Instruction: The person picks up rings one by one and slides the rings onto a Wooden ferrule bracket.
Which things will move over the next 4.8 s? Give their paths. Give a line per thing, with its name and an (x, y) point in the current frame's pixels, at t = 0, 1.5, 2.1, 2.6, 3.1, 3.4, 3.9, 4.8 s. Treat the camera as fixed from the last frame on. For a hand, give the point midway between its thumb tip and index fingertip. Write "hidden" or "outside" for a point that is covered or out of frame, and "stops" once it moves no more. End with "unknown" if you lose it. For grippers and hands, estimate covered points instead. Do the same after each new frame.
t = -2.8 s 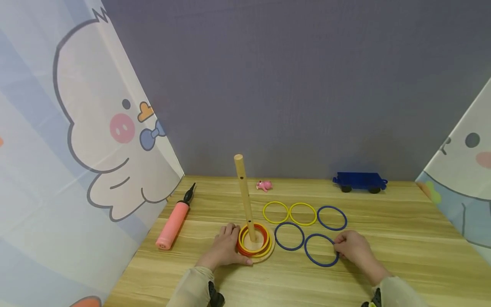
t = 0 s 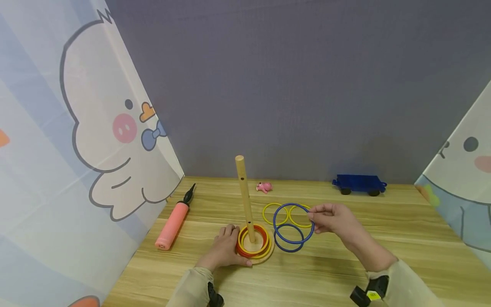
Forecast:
blue plastic ring: (294, 223) (268, 189) (254, 172) (247, 175) (252, 196) (255, 211) (253, 233) (255, 241)
right hand: (311, 219) (286, 183) (275, 167) (267, 169) (269, 192) (270, 211) (266, 231) (270, 235)

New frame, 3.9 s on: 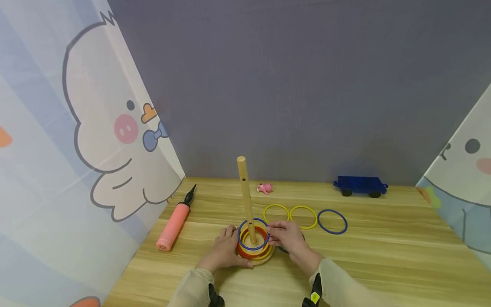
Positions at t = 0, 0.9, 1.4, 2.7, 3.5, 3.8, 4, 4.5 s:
blue plastic ring: (254, 235) (256, 242) stops
blue plastic ring: (290, 239) (290, 239) (290, 239) (292, 245) (293, 251) (294, 252) (294, 256) (293, 248)
right hand: (267, 232) (271, 236) (291, 235) (306, 249) (307, 251) (308, 252) (308, 254) (307, 247)

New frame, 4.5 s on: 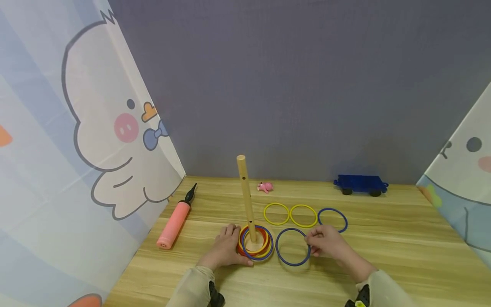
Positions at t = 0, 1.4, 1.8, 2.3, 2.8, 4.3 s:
blue plastic ring: (293, 246) (290, 217) (288, 210) (280, 201) (275, 191) (256, 186)
right hand: (307, 246) (309, 215) (306, 208) (299, 197) (295, 186) (273, 181)

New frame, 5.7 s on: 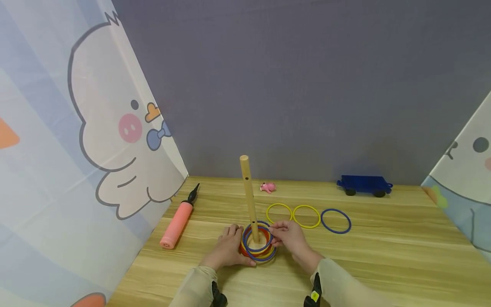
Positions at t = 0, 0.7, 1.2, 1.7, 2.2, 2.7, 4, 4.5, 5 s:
blue plastic ring: (336, 221) (336, 221) (336, 221) (336, 222) (337, 223) (334, 235) (324, 246) (310, 245) (303, 232)
right hand: (270, 233) (290, 236) (329, 234) (349, 233) (351, 234) (353, 241) (340, 247) (327, 243) (318, 228)

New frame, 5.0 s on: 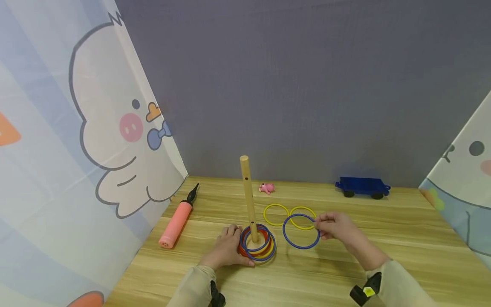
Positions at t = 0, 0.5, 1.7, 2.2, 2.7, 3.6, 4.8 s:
blue plastic ring: (302, 231) (294, 223) (271, 192) (257, 180) (254, 170) (257, 211) (258, 235)
right hand: (316, 229) (311, 217) (290, 187) (278, 175) (274, 165) (272, 209) (278, 236)

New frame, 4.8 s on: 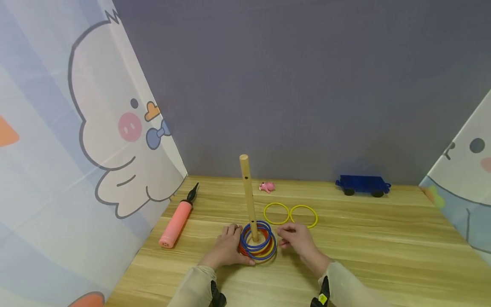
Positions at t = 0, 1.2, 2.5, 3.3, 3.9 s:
yellow plastic ring: (304, 217) (304, 217) (307, 240) (305, 244) (301, 224)
right hand: (279, 235) (316, 226) (324, 241) (320, 243) (316, 220)

